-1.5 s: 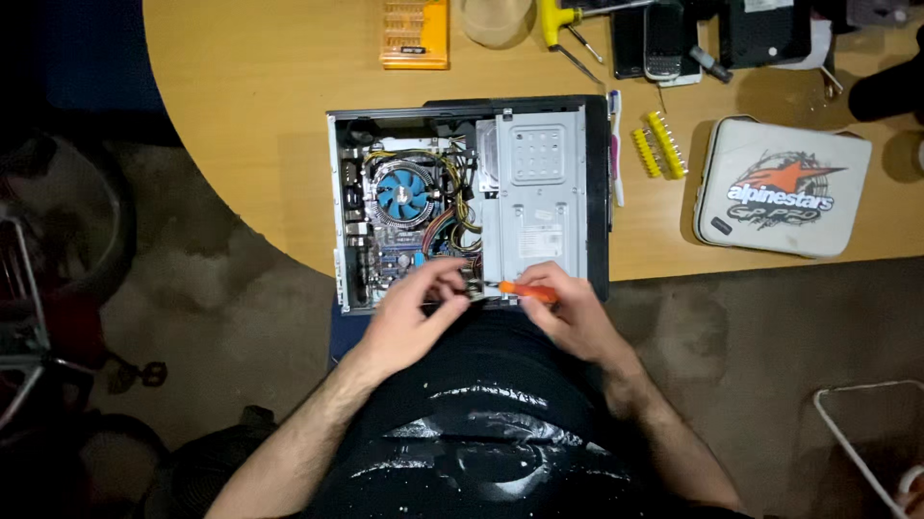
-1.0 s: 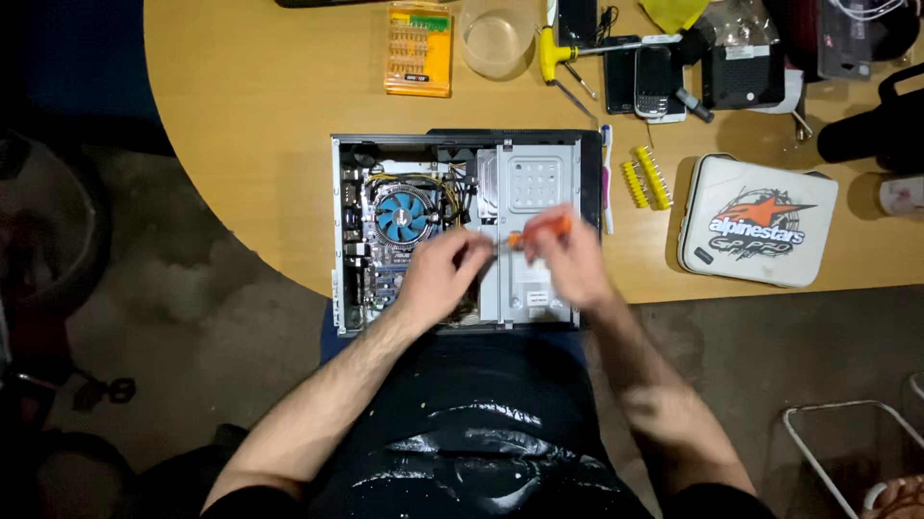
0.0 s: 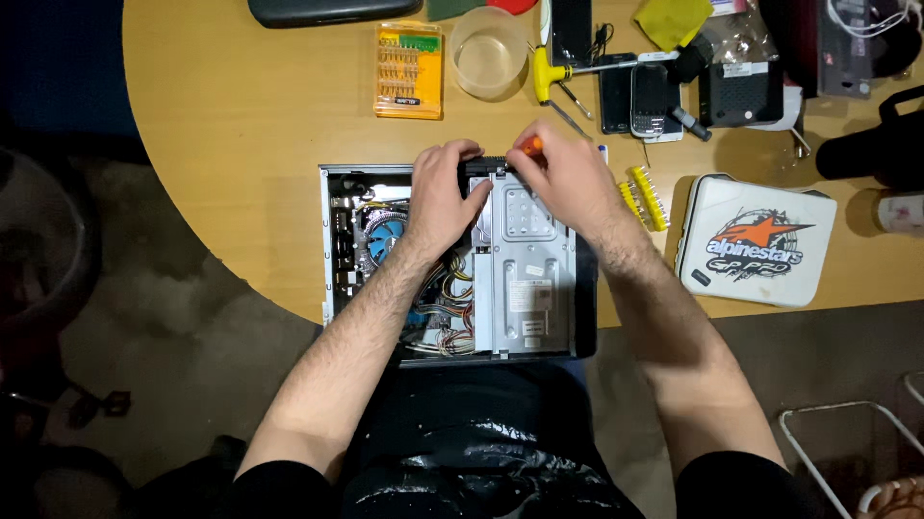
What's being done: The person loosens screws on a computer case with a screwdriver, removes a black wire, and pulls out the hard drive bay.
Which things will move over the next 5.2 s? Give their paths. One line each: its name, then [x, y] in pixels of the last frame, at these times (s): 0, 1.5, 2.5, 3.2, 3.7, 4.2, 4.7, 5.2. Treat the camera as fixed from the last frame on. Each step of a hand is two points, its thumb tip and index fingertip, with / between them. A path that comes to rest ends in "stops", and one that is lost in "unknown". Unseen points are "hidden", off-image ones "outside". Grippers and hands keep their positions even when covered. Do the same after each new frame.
left hand: [489, 185]/[476, 147] [511, 169]/[517, 163] [513, 170]/[510, 147] [518, 170]/[521, 156] [517, 171]/[524, 146] [519, 164]/[522, 150] [514, 164]/[521, 145] [509, 173]/[510, 158]
right hand: [513, 156]/[519, 147] [502, 149]/[513, 134] [504, 155]/[510, 139] [519, 151]/[511, 134] [510, 151]/[513, 142] [506, 148]/[514, 139] [512, 147]/[497, 133] [526, 142]/[514, 131]

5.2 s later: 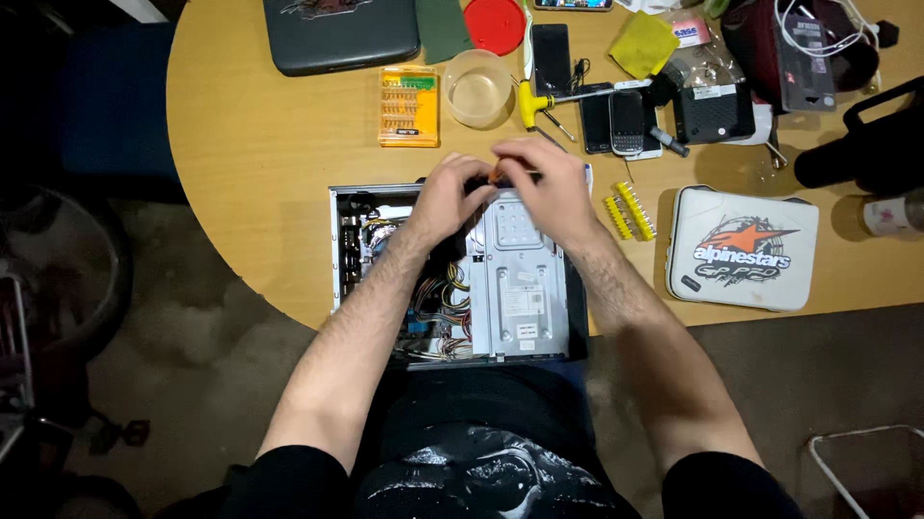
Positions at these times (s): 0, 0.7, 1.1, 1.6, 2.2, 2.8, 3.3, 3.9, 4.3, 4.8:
orange-handled screwdriver: [498, 174] [509, 314] hidden hidden hidden [354, 115] [396, 277] hidden hidden hidden
orange screwdriver bit case with clear lid: [410, 107] [410, 107] [410, 107] [410, 107] [410, 107] [406, 115] [460, 239] [515, 316] stops
left hand: [496, 190]/[496, 177] [488, 289]/[498, 275] [498, 315]/[504, 319] [485, 292]/[487, 308] [383, 129]/[370, 146] [384, 135]/[369, 129] [441, 276]/[406, 274] [489, 346]/[461, 336] [494, 374]/[464, 319] [488, 369]/[478, 302]
right hand: [504, 159]/[492, 148] [525, 324]/[521, 311] [501, 349]/[511, 353] [485, 314]/[493, 330] [426, 160]/[429, 151] [421, 136]/[434, 126] [487, 273]/[506, 224] [537, 345]/[546, 307] [514, 369]/[545, 281] [517, 367]/[508, 272]

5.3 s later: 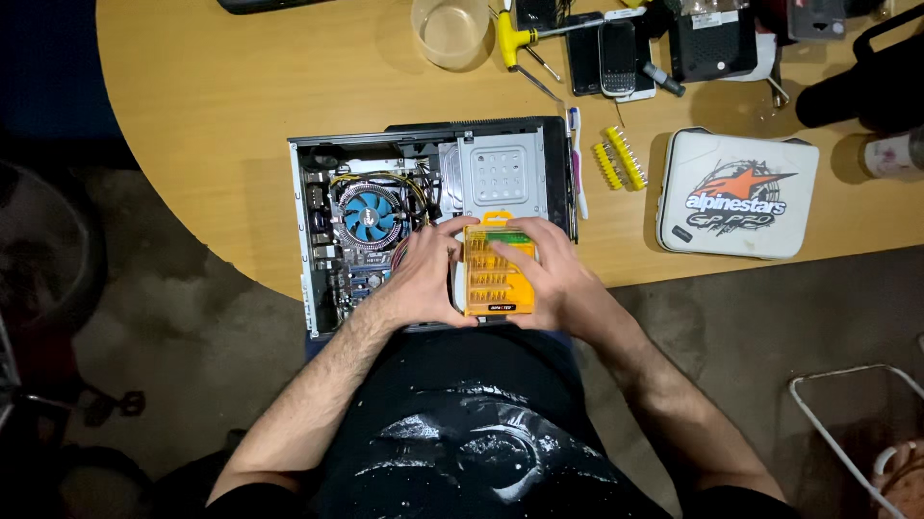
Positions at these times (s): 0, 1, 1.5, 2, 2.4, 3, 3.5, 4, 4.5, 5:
orange-handled screwdriver: hidden hidden [438, 252] [440, 254] [441, 267] [451, 317] [455, 328] [454, 321] [431, 306] [411, 277]
left hand: [478, 327]/[459, 261] [446, 292]/[417, 260] [462, 249]/[464, 221] [465, 247]/[466, 223] [473, 260]/[474, 246] [498, 306]/[505, 302] [501, 323]/[506, 317] [492, 313]/[496, 309] [463, 296]/[466, 292] [439, 273]/[443, 265]
right hand: [508, 318]/[493, 240] [520, 373]/[507, 364] [487, 238]/[483, 223] [487, 237]/[484, 230] [499, 262]/[492, 246] [506, 305]/[514, 298] [503, 316]/[522, 324] [493, 312]/[499, 303] [480, 235]/[480, 228] [508, 241]/[506, 233]

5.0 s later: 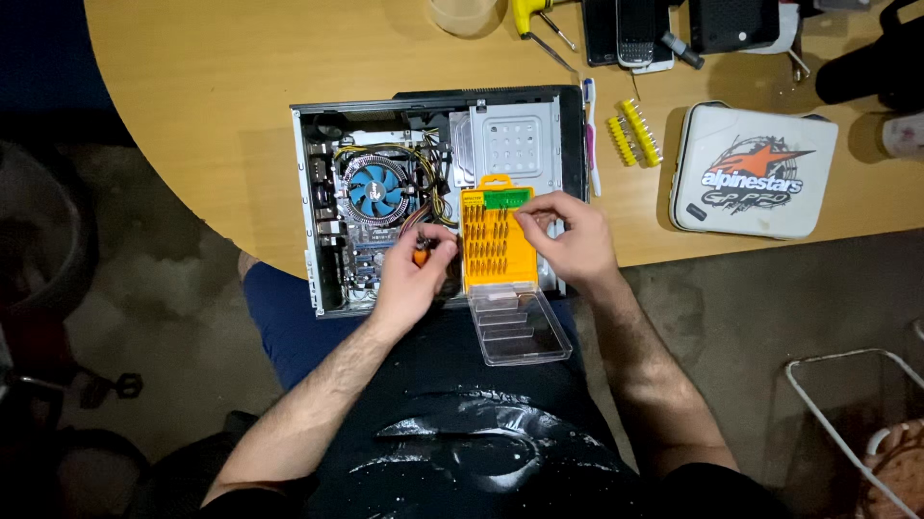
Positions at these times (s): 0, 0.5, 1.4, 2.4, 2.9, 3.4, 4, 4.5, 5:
orange-handled screwdriver: [420, 255] [425, 253] [429, 253] [444, 258] [445, 264] [446, 282] [442, 288] [451, 290] [452, 301]
left hand: [448, 251]/[452, 243] [452, 245]/[455, 238] [458, 245]/[460, 242] [470, 253]/[472, 249] [477, 256]/[478, 251] [487, 267]/[492, 264] [488, 276]/[490, 275] [490, 272]/[490, 268] [481, 299]/[478, 279]
right hand: [521, 218]/[519, 210] [522, 219]/[518, 212] [489, 209]/[490, 204] [504, 252]/[507, 242] [498, 258]/[496, 252] [493, 270]/[493, 267] [494, 279]/[495, 272] [496, 282]/[494, 268] [476, 314]/[465, 309]

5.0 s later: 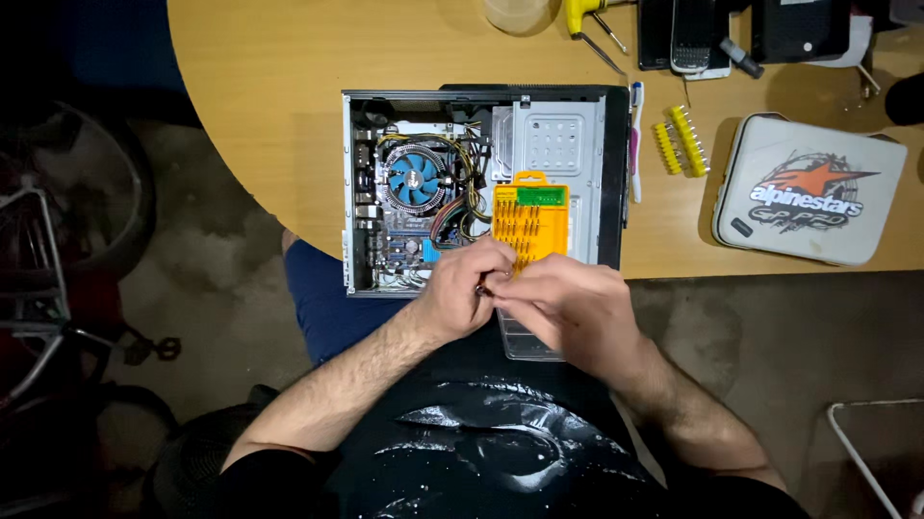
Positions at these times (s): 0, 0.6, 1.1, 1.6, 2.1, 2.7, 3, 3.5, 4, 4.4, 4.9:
orange-handled screwdriver: [481, 288] [483, 294] [480, 293] [459, 258] [459, 244] [461, 248] [463, 250] [475, 245] [476, 247] [474, 257] [471, 257]
left hand: [509, 289]/[509, 270] [506, 308]/[510, 272] [502, 307]/[509, 270] [489, 243]/[495, 239] [485, 237]/[492, 232] [492, 239]/[497, 237] [499, 245]/[503, 236] [501, 241]/[506, 234] [503, 244]/[506, 237] [510, 252]/[511, 249] [512, 260]/[505, 242]
right hand: [503, 302]/[493, 294] [507, 306]/[496, 299] [499, 304]/[490, 295] [564, 234]/[568, 214] [539, 238]/[534, 230] [539, 241]/[533, 235] [539, 241]/[534, 235] [544, 239]/[534, 237] [536, 249]/[533, 243] [527, 256]/[521, 248] [517, 256]/[516, 252]

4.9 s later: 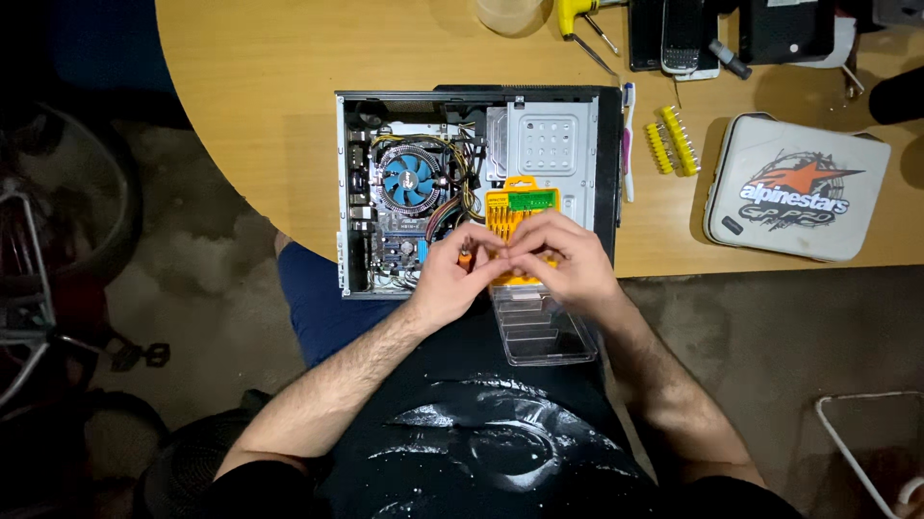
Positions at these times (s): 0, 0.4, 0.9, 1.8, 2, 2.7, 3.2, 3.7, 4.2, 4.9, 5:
orange-handled screwdriver: [465, 258] [503, 245] [490, 247] [468, 251] [465, 250] [464, 271] [466, 254] [465, 278] [470, 247] [471, 237] [472, 239]
left hand: [506, 260]/[500, 243] [497, 251]/[507, 261] [487, 247]/[491, 251] [489, 255]/[483, 255] [485, 266]/[484, 257] [497, 284]/[498, 272] [502, 276]/[488, 253] [499, 290]/[490, 275] [499, 251]/[491, 244] [505, 242]/[495, 226] [506, 243]/[498, 230]
right hand: [511, 257]/[510, 252] [514, 250]/[505, 238] [559, 208]/[550, 204] [519, 216]/[520, 210] [523, 214]/[523, 204] [586, 294]/[581, 279] [585, 193]/[565, 208] [526, 208]/[522, 205] [602, 204]/[600, 190] [552, 219]/[557, 233] [548, 223]/[556, 237]

